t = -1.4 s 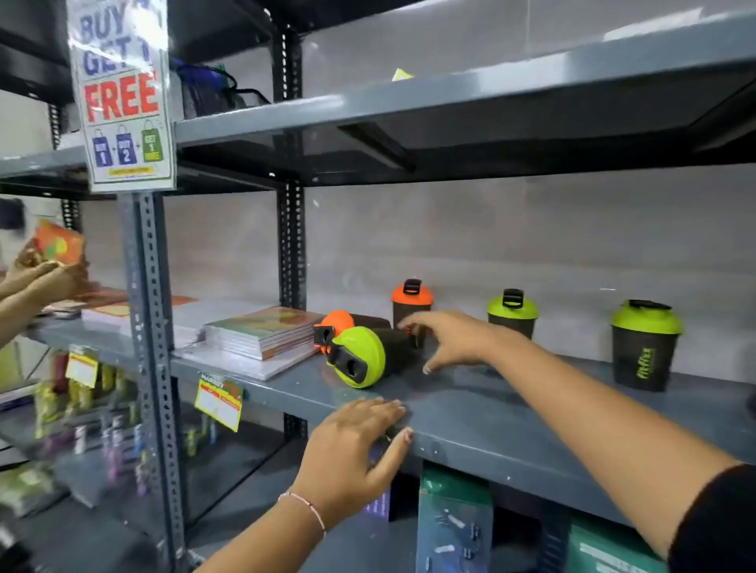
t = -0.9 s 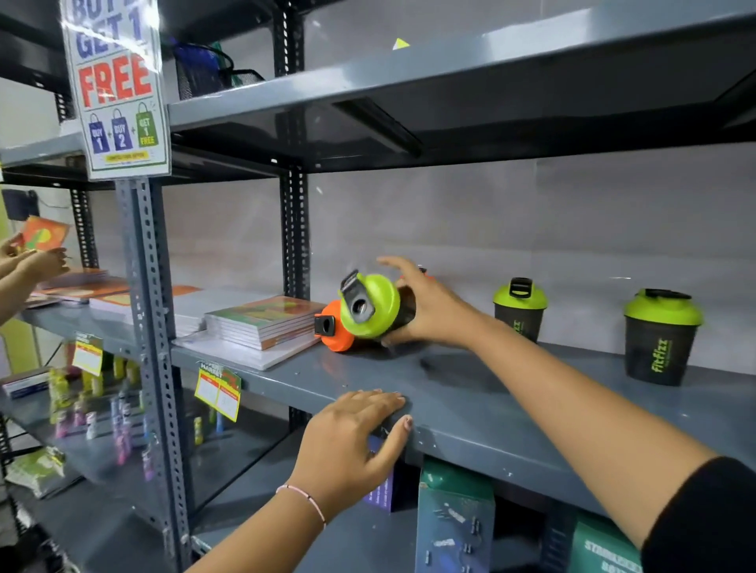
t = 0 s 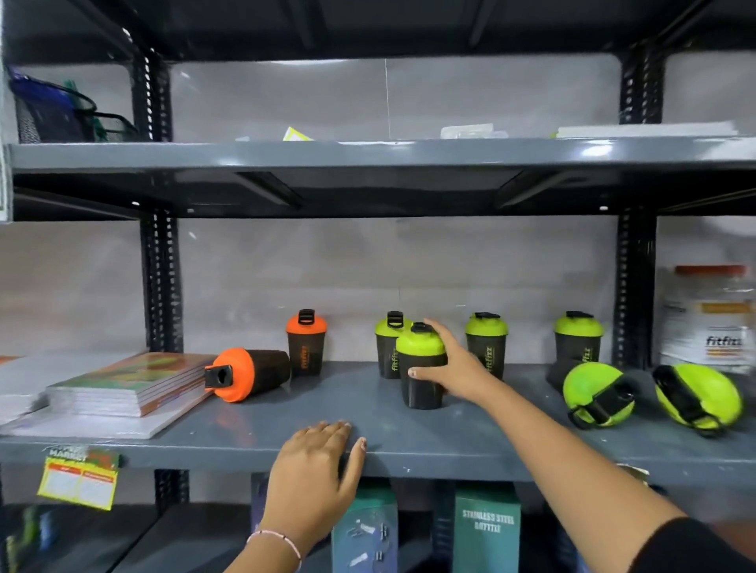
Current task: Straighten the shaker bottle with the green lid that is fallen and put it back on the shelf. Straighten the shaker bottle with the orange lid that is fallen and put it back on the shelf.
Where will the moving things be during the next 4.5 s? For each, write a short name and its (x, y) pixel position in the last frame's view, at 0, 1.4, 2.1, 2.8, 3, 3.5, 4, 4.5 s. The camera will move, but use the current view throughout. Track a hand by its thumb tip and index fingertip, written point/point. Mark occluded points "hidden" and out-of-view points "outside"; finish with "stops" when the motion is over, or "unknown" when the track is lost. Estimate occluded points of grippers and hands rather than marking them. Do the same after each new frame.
green-lidded black shaker bottle: (422, 366) (442, 363) stops
orange-lidded black shaker bottle: (248, 373) (248, 373) (241, 376) (309, 352) (306, 369) (303, 366) (315, 369) (314, 369)
left hand: (358, 447)/(347, 440) (310, 441)/(306, 435) (308, 438)/(305, 428) (311, 443)/(309, 438) (309, 444)/(308, 443) stops
right hand: (410, 375)/(423, 321) (396, 321)/(437, 310) (259, 395)/(211, 374) (290, 343)/(319, 313) (284, 362)/(313, 327) (315, 335)/(321, 328) (297, 329)/(318, 326) (286, 303)/(329, 302)

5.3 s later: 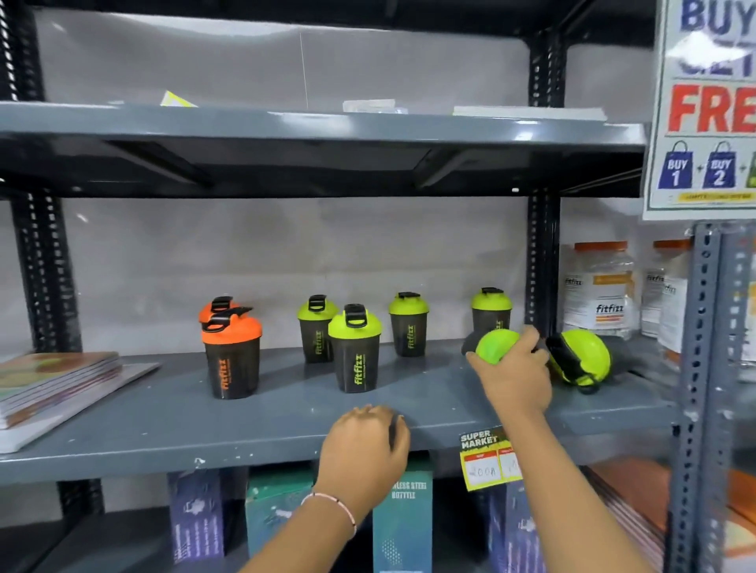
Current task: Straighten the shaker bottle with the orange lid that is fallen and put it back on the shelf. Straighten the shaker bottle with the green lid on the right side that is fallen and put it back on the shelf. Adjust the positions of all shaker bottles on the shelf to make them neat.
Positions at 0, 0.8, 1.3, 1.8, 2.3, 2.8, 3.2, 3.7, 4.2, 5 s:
green-lidded black shaker bottle: (493, 350) (458, 341) (449, 343) stops
green-lidded black shaker bottle: (579, 358) (579, 358) (579, 358) (579, 358) (579, 358) (601, 349) (607, 293) (574, 337) (567, 338) (559, 332)
left hand: (401, 419)/(397, 422) (404, 421)/(403, 420) (405, 424)/(403, 422) (405, 423)/(403, 414) (403, 427)/(399, 417) (403, 419)/(403, 432) (476, 397)/(463, 412) (522, 425)/(498, 396) (521, 419)/(497, 395) (491, 362)/(434, 345)
right hand: (467, 354)/(529, 334) (445, 338)/(445, 302) (456, 326)/(463, 307) (420, 320)/(456, 289) (441, 296)/(486, 290) (560, 366)/(595, 330) (571, 269)/(581, 249) (558, 316)/(537, 297) (534, 312)/(554, 298) (535, 362)/(572, 350)

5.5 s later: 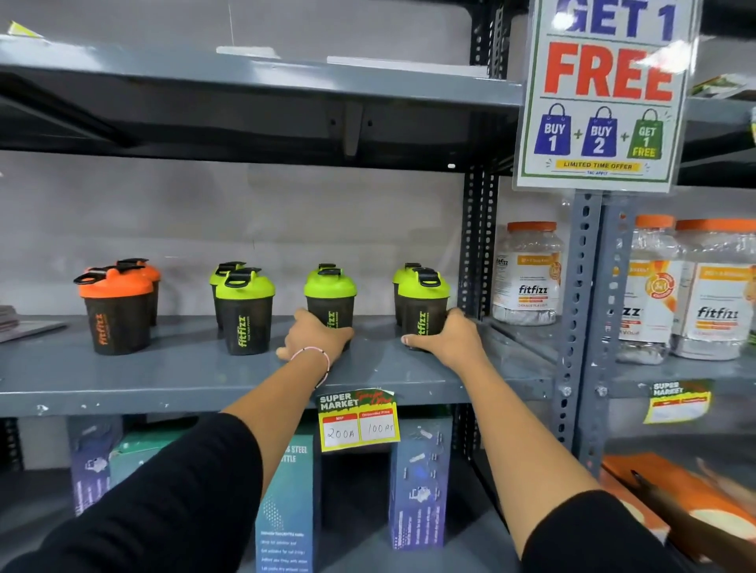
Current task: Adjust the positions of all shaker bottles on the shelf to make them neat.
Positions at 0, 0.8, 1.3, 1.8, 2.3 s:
green-lidded black shaker bottle: (244, 312) (244, 312) (244, 312) (213, 313) (196, 314)
orange-lidded black shaker bottle: (117, 310) (117, 310) (117, 310) (90, 309) (61, 308)
left hand: (351, 331)/(314, 326) (366, 340)/(307, 325) (133, 328)/(75, 324) (100, 326)/(62, 307) (73, 329)/(32, 312)
right hand: (401, 341)/(438, 326) (411, 311)/(464, 298) (224, 339)/(279, 307) (185, 342)/(235, 314) (164, 343)/(218, 314)

